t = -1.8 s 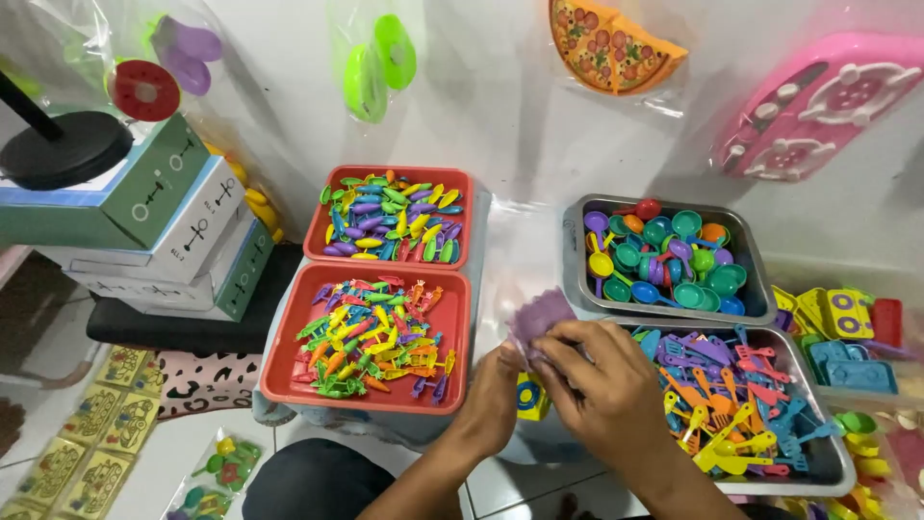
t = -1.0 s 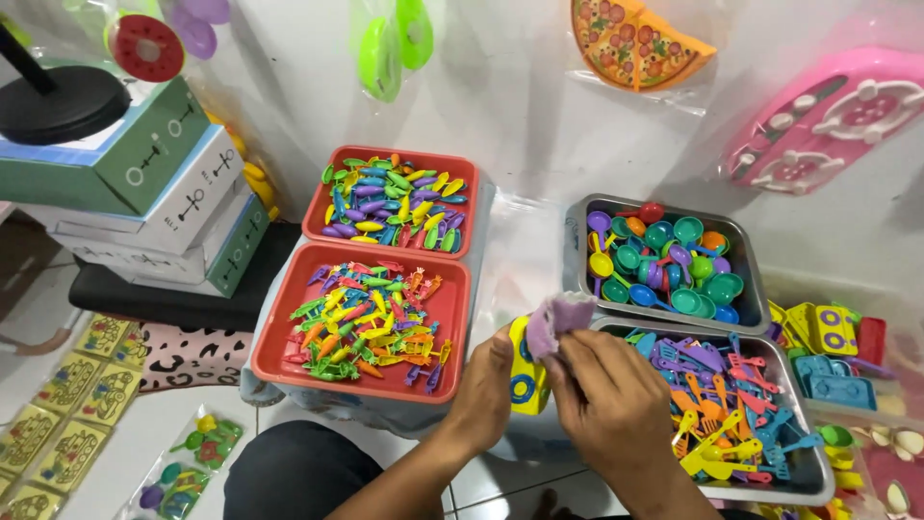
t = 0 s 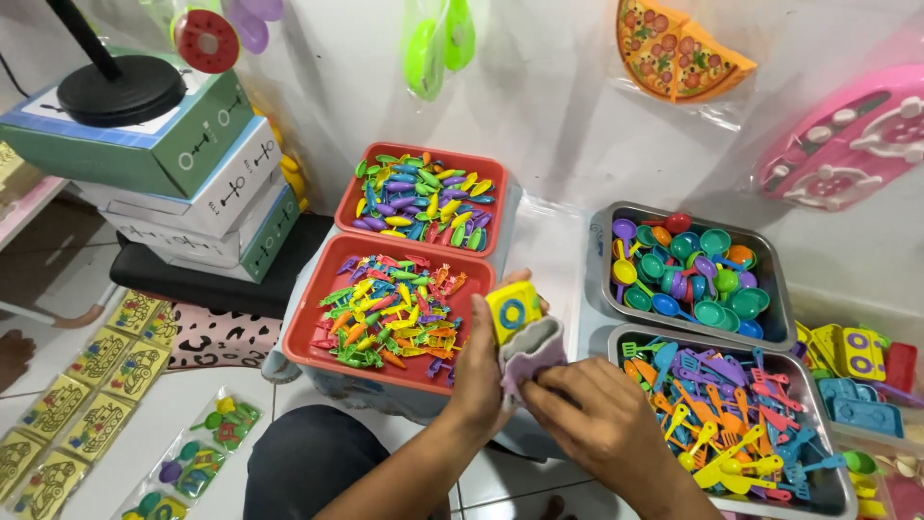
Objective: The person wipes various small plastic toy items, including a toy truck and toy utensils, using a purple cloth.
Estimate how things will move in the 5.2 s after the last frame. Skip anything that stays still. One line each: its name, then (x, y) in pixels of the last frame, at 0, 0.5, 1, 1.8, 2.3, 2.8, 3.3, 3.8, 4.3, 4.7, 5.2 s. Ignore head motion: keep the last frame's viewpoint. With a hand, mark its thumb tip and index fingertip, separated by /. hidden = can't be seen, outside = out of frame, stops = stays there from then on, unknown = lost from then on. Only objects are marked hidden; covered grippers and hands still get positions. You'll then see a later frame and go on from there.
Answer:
purple cloth: (531, 357) (561, 339) (572, 335) (563, 344) (564, 344) (551, 362) (572, 339) (570, 345) (526, 380) (579, 355) (549, 364)
yellow toy stove with blue burners: (515, 318) (524, 331) (542, 363) (538, 344) (540, 346) (533, 337) (540, 358) (540, 367) (524, 337) (557, 381) (545, 341)
left hand: (475, 298)/(526, 271) (481, 309)/(545, 281) (521, 328)/(571, 310) (514, 321)/(564, 301) (511, 321)/(562, 297) (491, 319)/(557, 297) (507, 312)/(568, 307) (523, 320)/(572, 323) (485, 296)/(542, 290) (542, 333)/(583, 348) (511, 320)/(562, 310)
right hand: (532, 400)/(524, 388) (549, 384)/(551, 360) (561, 377)/(565, 356) (556, 386)/(557, 369) (559, 385)/(561, 361) (537, 406)/(540, 390) (573, 373)/(579, 345) (577, 370)/(579, 348) (530, 414)/(526, 396) (587, 363)/(590, 339) (537, 403)/(533, 380)

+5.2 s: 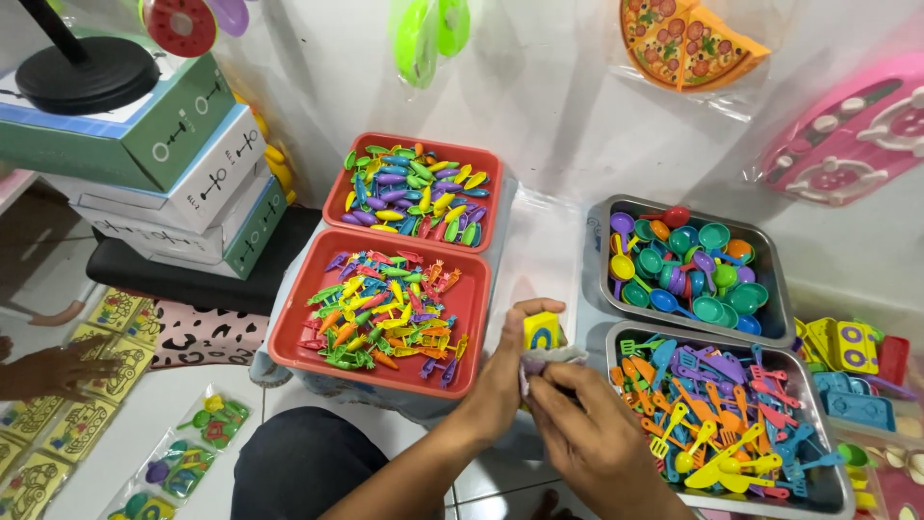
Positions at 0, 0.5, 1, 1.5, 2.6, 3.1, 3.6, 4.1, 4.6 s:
purple cloth: (546, 363) (571, 349) (565, 366) (578, 374) (566, 343) (644, 332) (588, 346) (617, 344) (602, 341)
yellow toy stove with blue burners: (541, 338) (516, 332) (515, 341) (554, 325) (548, 311) (518, 308) (557, 337) (570, 339) (573, 341)
left hand: (506, 317)/(559, 305) (455, 285)/(514, 272) (479, 287)/(533, 280) (547, 338)/(536, 290) (523, 318)/(555, 294) (490, 301)/(523, 279) (534, 334)/(570, 322) (565, 349)/(592, 314) (540, 327)/(571, 306)
right hand: (533, 402)/(530, 380) (555, 386)/(558, 380) (576, 374)/(582, 357) (562, 375)/(586, 336) (590, 391)/(570, 349) (673, 307)/(670, 290) (603, 383)/(574, 314) (608, 364)/(584, 331) (640, 356)/(645, 330)

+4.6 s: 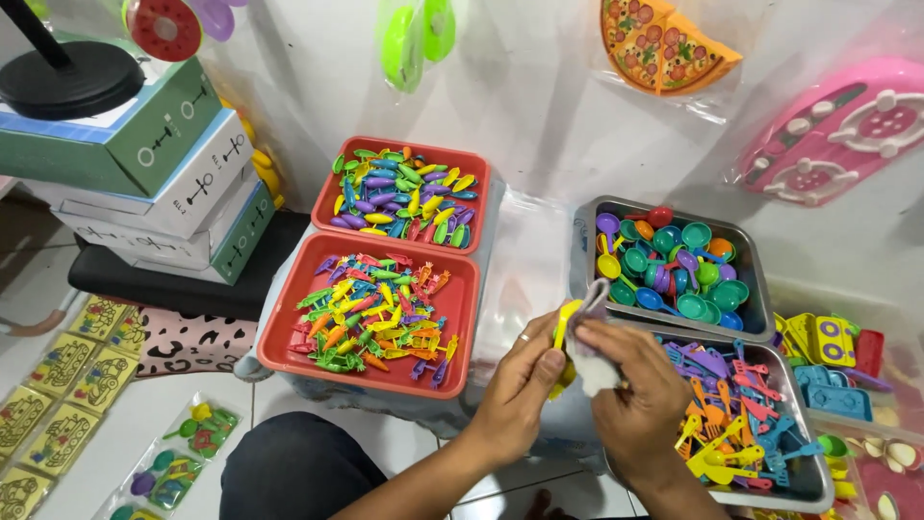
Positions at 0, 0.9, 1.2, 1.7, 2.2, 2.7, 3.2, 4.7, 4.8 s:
purple cloth: (592, 344) (592, 346) (571, 339) (580, 357) (564, 349) (574, 364) (552, 381) (562, 363) (567, 357)
yellow toy stove with blue burners: (563, 344) (555, 354) (554, 320) (557, 346) (541, 343) (546, 338) (555, 327) (542, 333) (545, 335)
left hand: (531, 331)/(561, 311) (548, 344)/(572, 333) (538, 346)/(560, 361) (546, 346)/(576, 330) (527, 338)/(561, 325) (531, 335)/(562, 319) (523, 331)/(559, 319) (517, 326)/(547, 307) (520, 328)/(550, 308)
right hand: (628, 358)/(632, 333) (605, 375)/(584, 329) (572, 406)/(553, 367) (593, 391)/(566, 351) (586, 388)/(556, 350) (569, 401)/(564, 370) (578, 429)/(543, 388) (581, 403)/(553, 368) (596, 392)/(563, 355)

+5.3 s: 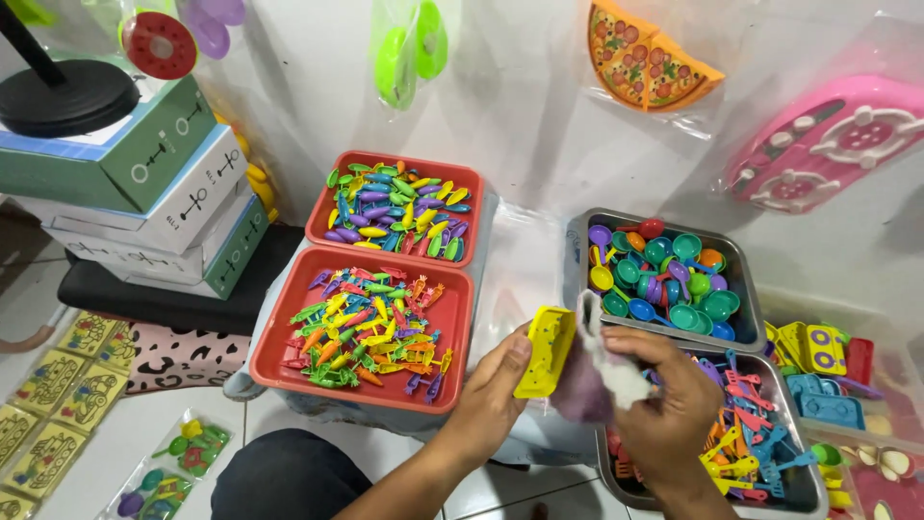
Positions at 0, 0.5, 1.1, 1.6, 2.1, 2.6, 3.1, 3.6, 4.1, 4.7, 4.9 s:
purple cloth: (596, 364) (579, 361) (620, 351) (606, 362) (587, 364) (564, 380) (579, 372) (551, 388) (601, 382) (563, 381) (571, 386)
yellow toy stove with blue burners: (544, 352) (554, 363) (549, 356) (559, 361) (559, 379) (556, 334) (552, 365) (547, 329) (545, 350) stops
left hand: (520, 345)/(546, 323) (548, 363)/(576, 341) (524, 344)/(546, 331) (542, 354)/(563, 332) (560, 370)/(584, 348) (538, 351)/(565, 334) (548, 365)/(571, 338) (528, 346)/(539, 315) (522, 345)/(542, 318) (528, 345)/(540, 307) (532, 358)/(545, 307)
right hand: (607, 372)/(612, 345) (588, 396)/(575, 353) (634, 345)/(653, 319) (613, 354)/(622, 328) (592, 392)/(587, 352) (577, 426)/(549, 385) (582, 406)/(567, 364) (549, 432)/(537, 396) (619, 406)/(615, 358) (571, 413)/(553, 377) (570, 416)/(559, 380)

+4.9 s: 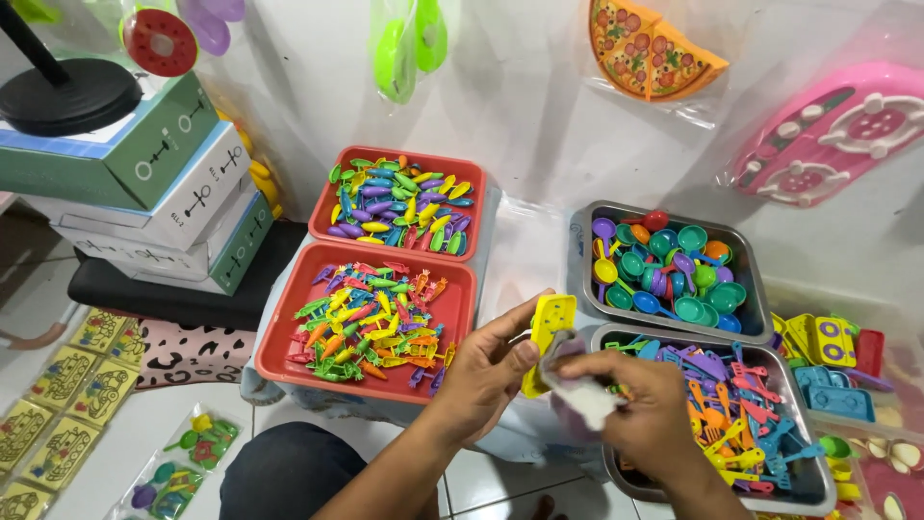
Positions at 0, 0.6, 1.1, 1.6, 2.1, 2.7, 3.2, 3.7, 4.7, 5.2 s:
purple cloth: (575, 378) (572, 360) (557, 404) (578, 369) (582, 395) (576, 385) (673, 326) (645, 354) hidden hidden
yellow toy stove with blue burners: (547, 335) (546, 340) (545, 339) (538, 357) (543, 342) (550, 347) (562, 298) (532, 305) stops
left hand: (536, 351)/(548, 300) (538, 348)/(547, 302) (543, 347)/(549, 307) (542, 350)/(553, 315) (545, 364)/(551, 312) (556, 366)/(561, 319) (551, 327)/(564, 256) (639, 349)/(638, 304) unknown
right hand: (574, 409)/(563, 373) (586, 399)/(568, 353) (576, 417)/(545, 391) (613, 436)/(602, 407) (602, 399)/(607, 372) (571, 408)/(566, 370) (677, 303)/(689, 293) (641, 345)/(665, 298) (913, 388)/outside (831, 493)/(842, 472)

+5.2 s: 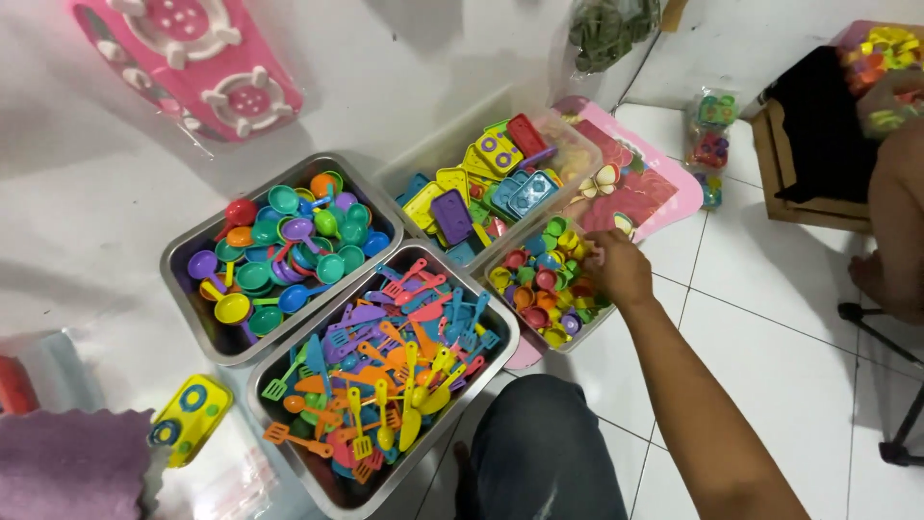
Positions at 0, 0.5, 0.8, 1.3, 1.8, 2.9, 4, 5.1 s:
purple cloth: hidden outside outside outside outside outside (255, 484) outside
small yellow toy pot: hidden hidden (511, 183) outside (176, 479) (178, 477) outside (148, 401)
right hand: (591, 263)/(588, 239) (571, 256)/(569, 225) (508, 213)/(520, 188) outside/(62, 502) (204, 499)/(156, 464) (206, 504)/(155, 460) outside/(195, 506) (167, 428)/(126, 393)

